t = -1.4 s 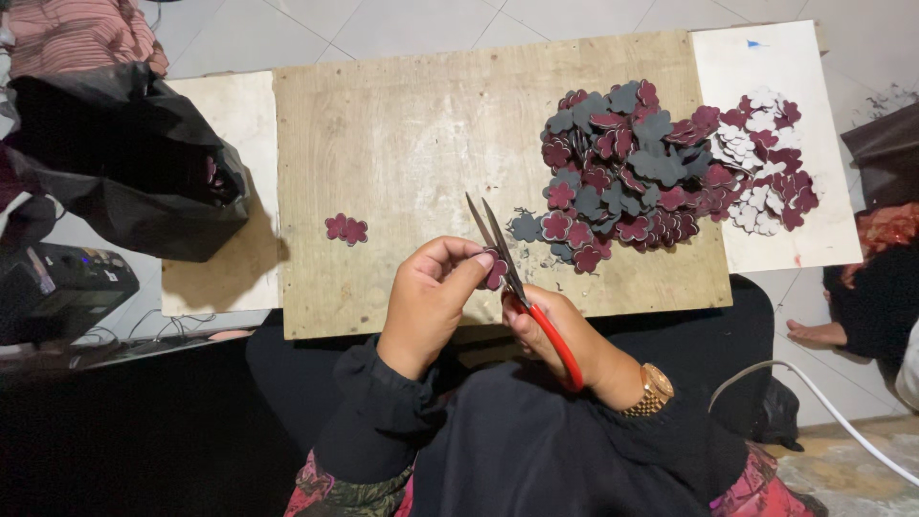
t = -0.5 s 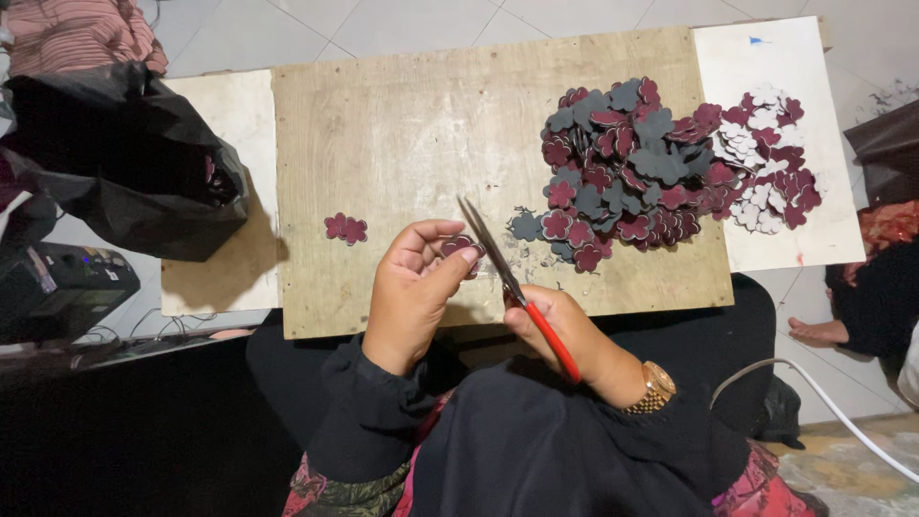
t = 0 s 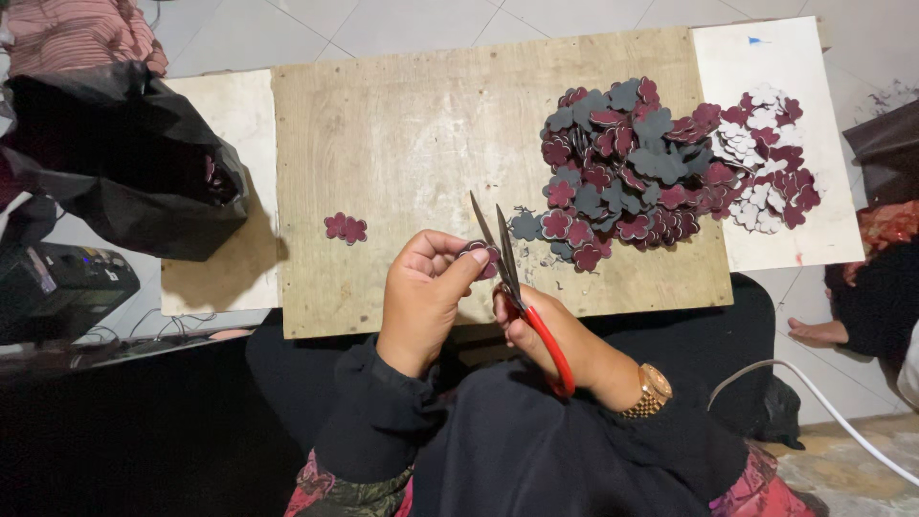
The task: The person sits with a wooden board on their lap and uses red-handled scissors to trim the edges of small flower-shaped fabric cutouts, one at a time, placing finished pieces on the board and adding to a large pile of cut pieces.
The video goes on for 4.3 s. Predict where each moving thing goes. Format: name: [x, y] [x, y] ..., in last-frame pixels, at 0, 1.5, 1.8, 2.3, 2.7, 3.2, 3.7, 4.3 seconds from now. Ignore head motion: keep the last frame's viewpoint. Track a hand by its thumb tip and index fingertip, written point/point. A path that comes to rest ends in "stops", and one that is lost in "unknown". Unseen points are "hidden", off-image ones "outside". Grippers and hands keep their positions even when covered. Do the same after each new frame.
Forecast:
maroon flower-shaped fabric cutout: [481, 260] [463, 244] [461, 244] [471, 251] [471, 248] [473, 259] [473, 256] [478, 268]
left hand: [477, 254]/[468, 248] [463, 246]/[451, 233] [458, 245]/[449, 233] [472, 252]/[459, 239] [466, 251]/[458, 238] [470, 265]/[450, 228] [462, 260]/[435, 221] [470, 274]/[442, 227]
right hand: [512, 328]/[502, 320] [506, 316]/[508, 331] [505, 320]/[507, 331] [510, 325]/[506, 326] [508, 317]/[508, 329] [513, 337]/[507, 332] [517, 326]/[511, 338] [516, 345]/[498, 336]

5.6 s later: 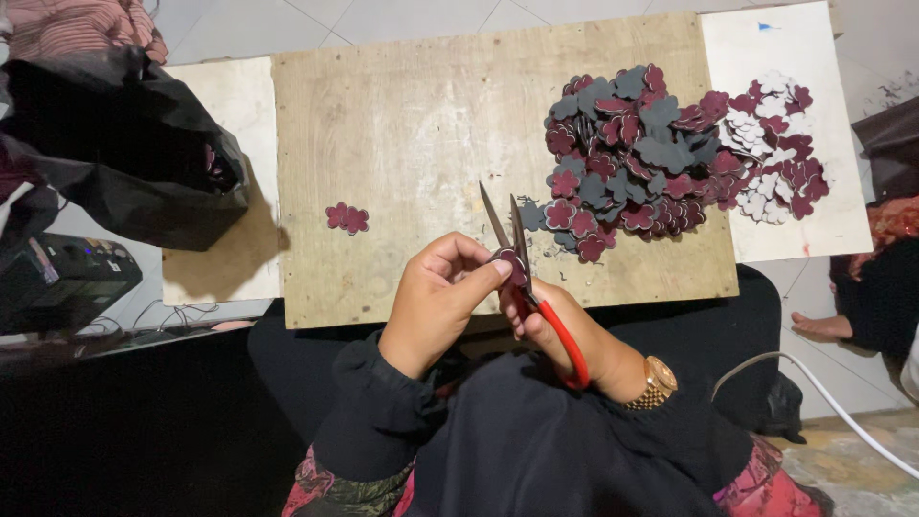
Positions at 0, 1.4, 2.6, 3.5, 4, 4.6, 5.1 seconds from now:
red-handled scissors: [528, 287] [521, 285] [520, 281] [518, 287] [516, 285] [512, 289] [510, 291]
maroon flower-shaped fabric cutout: [508, 267] [485, 253] [480, 251] [479, 246] [477, 245] [464, 242] [465, 243]
left hand: [501, 267]/[493, 266] [478, 250]/[477, 242] [476, 251]/[475, 239] [481, 251]/[467, 236] [480, 248]/[468, 237] [470, 251]/[452, 223] [463, 247]/[444, 218]
right hand: [534, 322]/[506, 313] [518, 312]/[515, 320] [506, 301]/[510, 312] [511, 317]/[507, 317] [510, 309]/[510, 317] [508, 317]/[509, 321] [502, 317]/[509, 325]

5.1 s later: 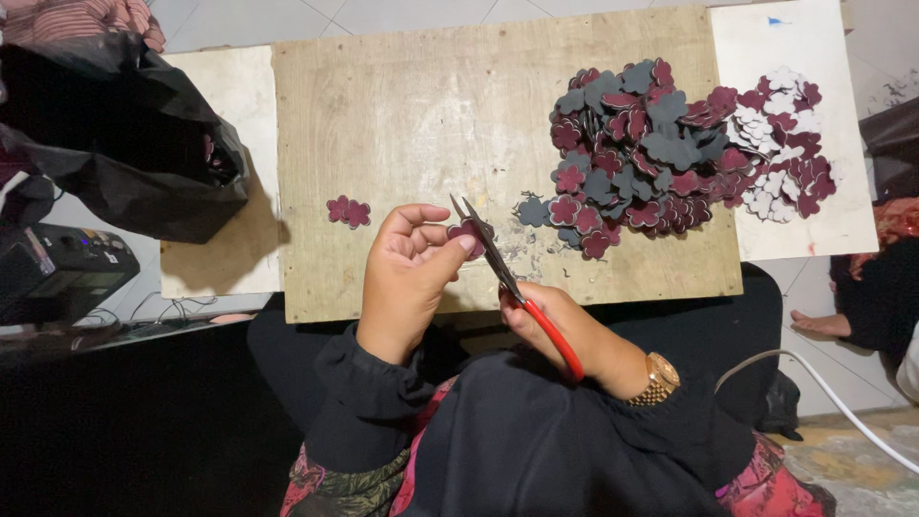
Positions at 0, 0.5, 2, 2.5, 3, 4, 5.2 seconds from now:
maroon flower-shaped fabric cutout: [468, 238] [486, 247] [503, 258] [505, 258] [505, 253] [484, 251] [485, 248]
left hand: [466, 243]/[447, 213] [481, 252]/[460, 224] [494, 265]/[488, 250] [504, 259]/[499, 261] [503, 254]/[499, 252] [480, 246]/[482, 238] [482, 246]/[483, 232]
right hand: [504, 314]/[511, 322] [520, 322]/[510, 322] [539, 327]/[505, 319] [532, 319]/[508, 311] [531, 310]/[512, 311] [511, 298]/[515, 312] [517, 304]/[510, 315]

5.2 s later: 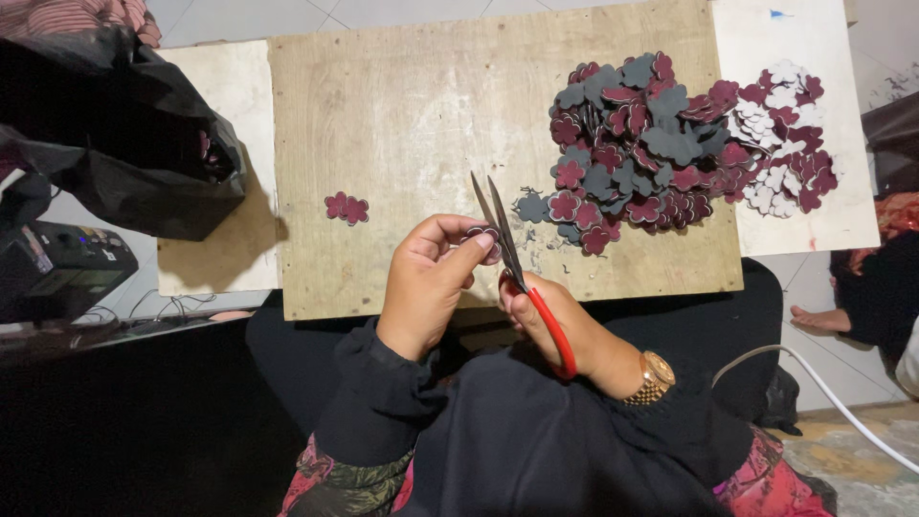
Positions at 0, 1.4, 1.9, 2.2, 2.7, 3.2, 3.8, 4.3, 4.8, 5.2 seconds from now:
maroon flower-shaped fabric cutout: [484, 244] [461, 229] [475, 240] [472, 246] [472, 241] [482, 241] [490, 244] stops
left hand: [482, 242]/[482, 228] [462, 229]/[458, 216] [478, 244]/[459, 216] [475, 247]/[464, 231] [475, 249]/[462, 223] [483, 249]/[469, 232] [488, 252]/[475, 244] stops
right hand: [517, 301]/[510, 312] [503, 301]/[507, 313] [513, 318]/[507, 314] [516, 326]/[503, 318] [514, 330]/[498, 318] [512, 321]/[503, 305] [510, 323]/[492, 288] [521, 325]/[496, 295] [527, 331]/[494, 306] [525, 323]/[497, 301]

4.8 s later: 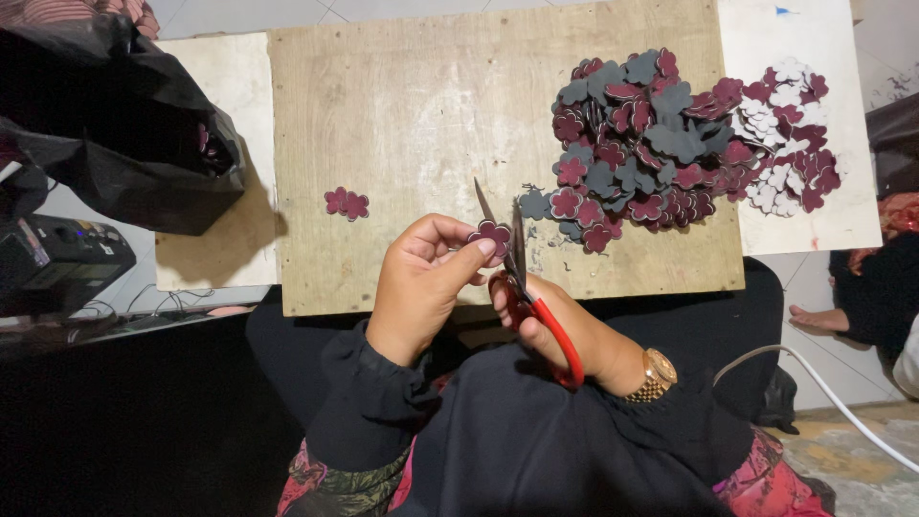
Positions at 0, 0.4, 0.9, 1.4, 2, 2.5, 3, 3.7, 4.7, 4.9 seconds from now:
maroon flower-shaped fabric cutout: [490, 240] [492, 239] [484, 234] [481, 233] [485, 242] [502, 251] [509, 255] [507, 251] [493, 248] [487, 247]
left hand: [483, 246]/[479, 237] [485, 246]/[479, 238] [479, 238]/[475, 225] [478, 238]/[456, 213] [483, 248]/[471, 226] [494, 253]/[490, 246] [502, 255]/[505, 254] [501, 252]/[501, 250] [483, 239]/[488, 236] [478, 236]/[483, 234]
right hand: [528, 329]/[495, 303] [526, 321]/[497, 299] [527, 320]/[508, 307] [524, 316]/[512, 314] [523, 325]/[508, 314] [535, 329]/[496, 301] [536, 316]/[503, 304] [527, 310]/[505, 299] [523, 304]/[514, 310] [518, 306]/[516, 310]

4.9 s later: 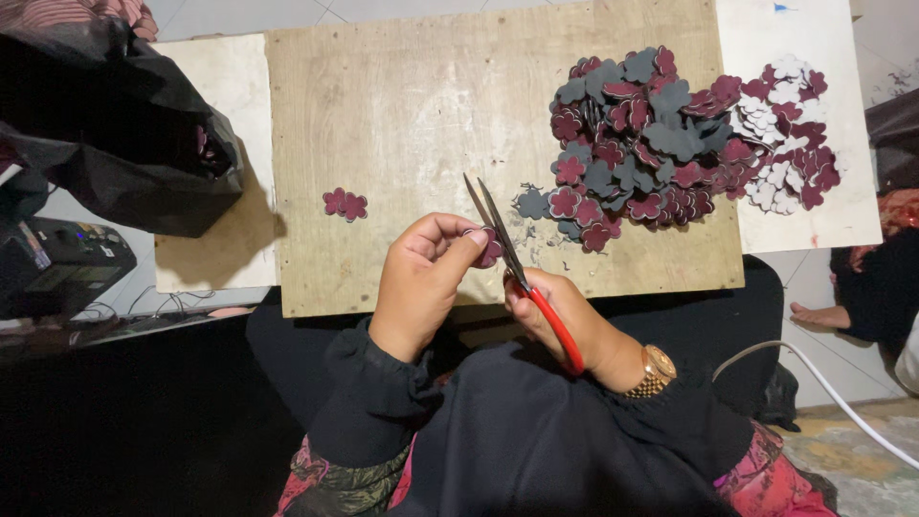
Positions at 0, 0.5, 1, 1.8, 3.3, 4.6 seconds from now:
maroon flower-shaped fabric cutout: [485, 247] [469, 245] [462, 238] [465, 244] [471, 253] [485, 245]
left hand: [477, 237]/[482, 234] [465, 234]/[468, 232] [467, 240]/[466, 227] [471, 249]/[454, 224] [479, 259]/[461, 231] [480, 248]/[467, 243]
right hand: [517, 306]/[515, 310] [508, 308]/[513, 314] [512, 311]/[502, 303] [506, 310]/[511, 316] [512, 330]/[504, 313] [523, 316]/[504, 307]

